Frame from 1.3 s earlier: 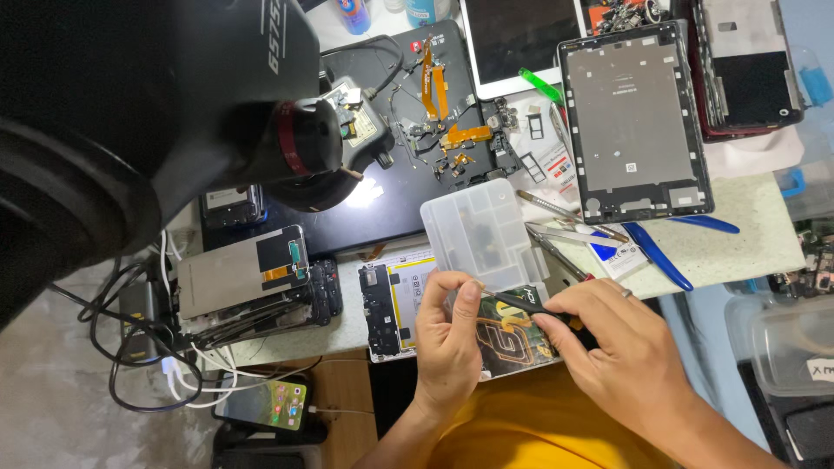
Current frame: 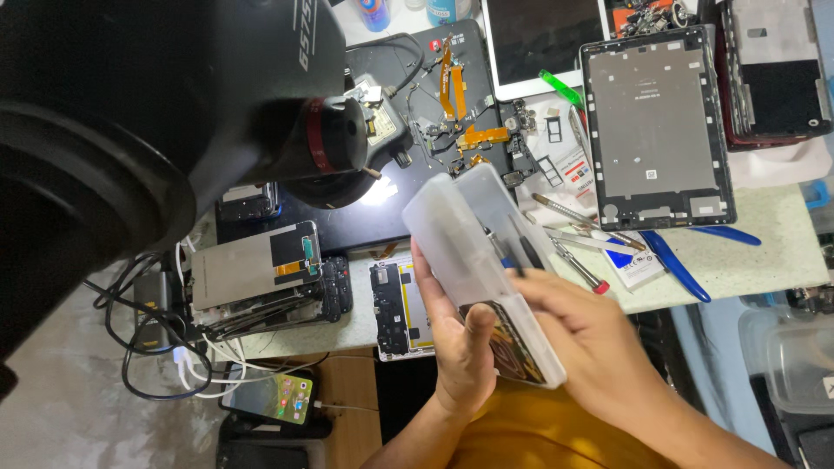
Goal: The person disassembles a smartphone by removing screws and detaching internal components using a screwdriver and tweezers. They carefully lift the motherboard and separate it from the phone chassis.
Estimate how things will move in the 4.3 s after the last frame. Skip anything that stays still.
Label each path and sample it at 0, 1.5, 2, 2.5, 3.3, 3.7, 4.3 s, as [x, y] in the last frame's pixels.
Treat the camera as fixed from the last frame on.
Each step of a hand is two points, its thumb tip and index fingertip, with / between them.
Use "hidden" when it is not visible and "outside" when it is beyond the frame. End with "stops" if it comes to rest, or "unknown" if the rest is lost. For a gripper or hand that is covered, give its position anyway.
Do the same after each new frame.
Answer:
clear plastic hinged case: [487, 276] outside outside outside [789, 342] stops
red-capped precision screwdriver: [580, 268] [580, 268] [580, 268] [580, 268] [587, 306] [551, 321] [539, 323]
left hand: [478, 316]/[422, 241] [546, 324]/[516, 256] [498, 299]/[493, 265] [467, 297]/[462, 287] [502, 279]/[507, 252] [494, 283]/[495, 278] [477, 292]/[486, 285]
right hand: [531, 309]/[506, 286] outside outside [711, 316]/[722, 308] [575, 312]/[575, 289] [551, 327]/[542, 303] [543, 328]/[533, 307]

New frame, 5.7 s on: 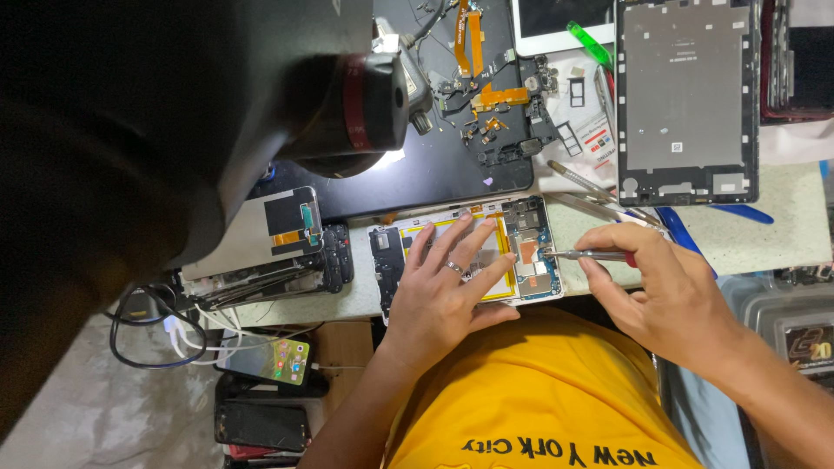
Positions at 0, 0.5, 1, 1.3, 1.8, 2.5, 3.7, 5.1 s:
red-capped precision screwdriver: [592, 255] [551, 256] [546, 254] [548, 256] [562, 252] [570, 251] [612, 266] [597, 283]
left hand: [517, 315]/[511, 257] [515, 315]/[509, 257] [516, 316]/[510, 259] [516, 315]/[510, 258] [515, 315]/[509, 258] [514, 315]/[511, 258] [635, 169]/[630, 159] [519, 304]/[516, 262]
right hand: [585, 270]/[600, 239] [589, 285]/[558, 268] [582, 279]/[561, 261] [586, 286]/[560, 263] [574, 274]/[564, 248] [570, 271]/[564, 246] [599, 283]/[614, 264] [585, 305]/[600, 283]

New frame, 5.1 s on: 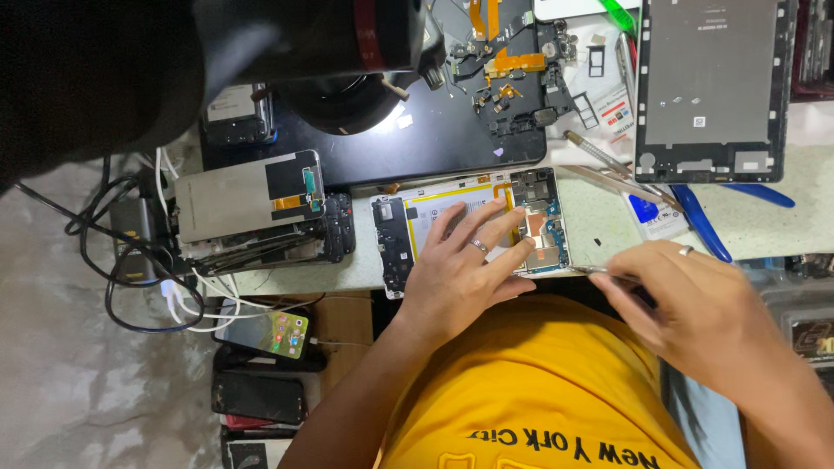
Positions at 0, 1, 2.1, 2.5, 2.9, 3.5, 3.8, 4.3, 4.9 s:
red-capped precision screwdriver: [605, 272] [595, 267] [588, 271] [591, 277] [607, 270] [611, 292] [624, 283] [568, 259] [548, 258]
left hand: [528, 287]/[528, 243] [529, 284]/[524, 239] [523, 285]/[524, 251] [526, 281]/[522, 248] [537, 280]/[529, 248] [655, 175]/[647, 159] [560, 174]/[575, 149] [512, 273]/[494, 234] [513, 272]/[495, 233]
right hand: [598, 288]/[616, 265] [586, 287]/[599, 254] [586, 285]/[596, 257] [590, 294]/[597, 264] [598, 287]/[606, 257] [600, 302]/[619, 279] [603, 292]/[629, 266] [566, 269]/[574, 249] [538, 272]/[543, 258]

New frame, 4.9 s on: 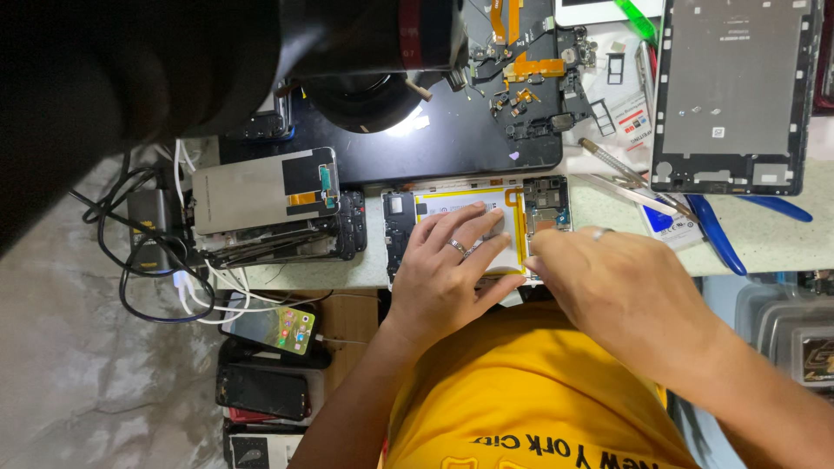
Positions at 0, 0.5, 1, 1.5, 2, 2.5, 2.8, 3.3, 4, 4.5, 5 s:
red-capped precision screwdriver: [557, 265] [540, 263] [549, 255] [547, 257] [546, 260] [579, 260] [593, 267] [608, 299] [621, 219] [621, 214] [587, 214]
opened white tablet with exposed battery: [478, 234] [478, 235] [478, 233] [478, 234] [477, 234] [477, 235] [477, 235] [485, 237] [482, 238] [477, 260] [477, 261]
left hand: [521, 277]/[504, 238] [519, 277]/[505, 238] [519, 277]/[505, 238] [519, 279]/[505, 238] [518, 278]/[504, 239] [513, 274]/[505, 240] [527, 263]/[527, 253] [696, 153]/[697, 124] [524, 254]/[512, 215] [518, 279]/[508, 236] [519, 280]/[509, 237]
right hand: [546, 278]/[551, 264] [556, 275]/[549, 246] [553, 274]/[550, 238] [562, 284]/[542, 252] [560, 280]/[551, 246] [578, 277]/[579, 247] [593, 279]/[614, 259] [595, 309]/[622, 290] [605, 224]/[629, 209] [606, 220]/[625, 202] [568, 222]/[582, 200]

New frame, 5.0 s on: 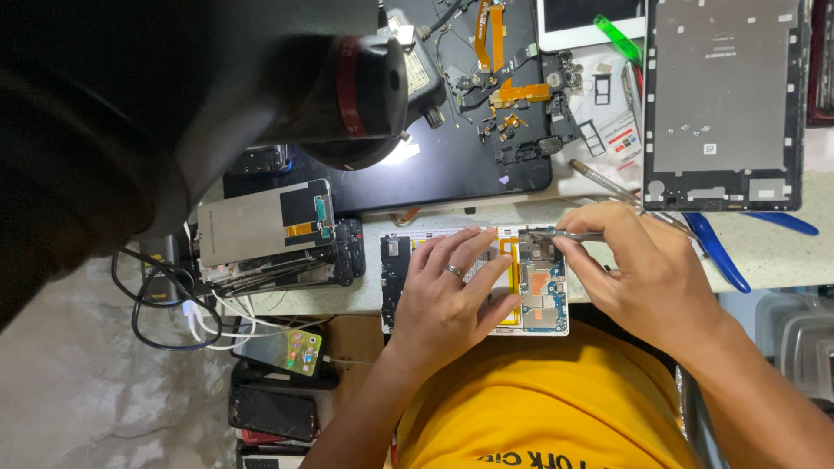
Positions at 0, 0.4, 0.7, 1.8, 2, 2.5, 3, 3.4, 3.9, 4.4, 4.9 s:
red-capped precision screwdriver: [581, 236] [598, 245] [596, 255] [532, 244] [536, 239] [541, 236] [546, 233] [550, 231] [542, 244] [562, 246] [562, 231]
left hand: [518, 301]/[505, 258] [516, 298]/[504, 256] [516, 298]/[505, 256] [518, 297]/[505, 255] [518, 296]/[504, 254] [515, 296]/[503, 253] [518, 298]/[503, 255] [518, 298]/[504, 256] [502, 267]/[505, 254] [519, 252]/[514, 241] [508, 250]/[496, 252]
right hand: [564, 243]/[575, 222] [579, 254]/[595, 233] [584, 263]/[600, 241] [539, 256]/[553, 239] [535, 241]/[538, 218] [566, 247]/[547, 235] [547, 250]/[542, 220] [560, 244]/[548, 220] [563, 251]/[546, 225] [564, 258]/[565, 237] [554, 240]/[564, 226]

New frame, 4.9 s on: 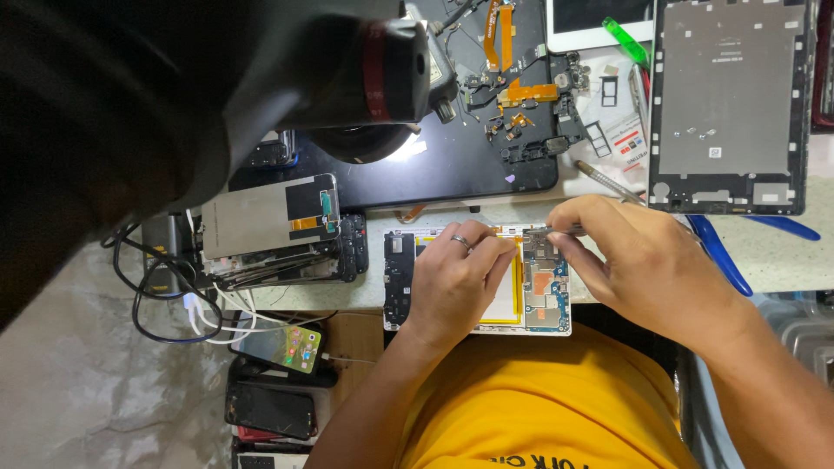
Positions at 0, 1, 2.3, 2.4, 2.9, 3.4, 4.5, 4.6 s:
red-capped precision screwdriver: [568, 231] hidden [542, 230] [545, 232] [564, 242] [561, 248] [536, 241] hidden
right hand: [560, 240]/[571, 226] [549, 236]/[542, 223] [546, 246]/[544, 216] [555, 243]/[539, 217] [555, 257]/[565, 235] [556, 264]/[563, 242] [546, 261]/[565, 247] [550, 266]/[542, 245]

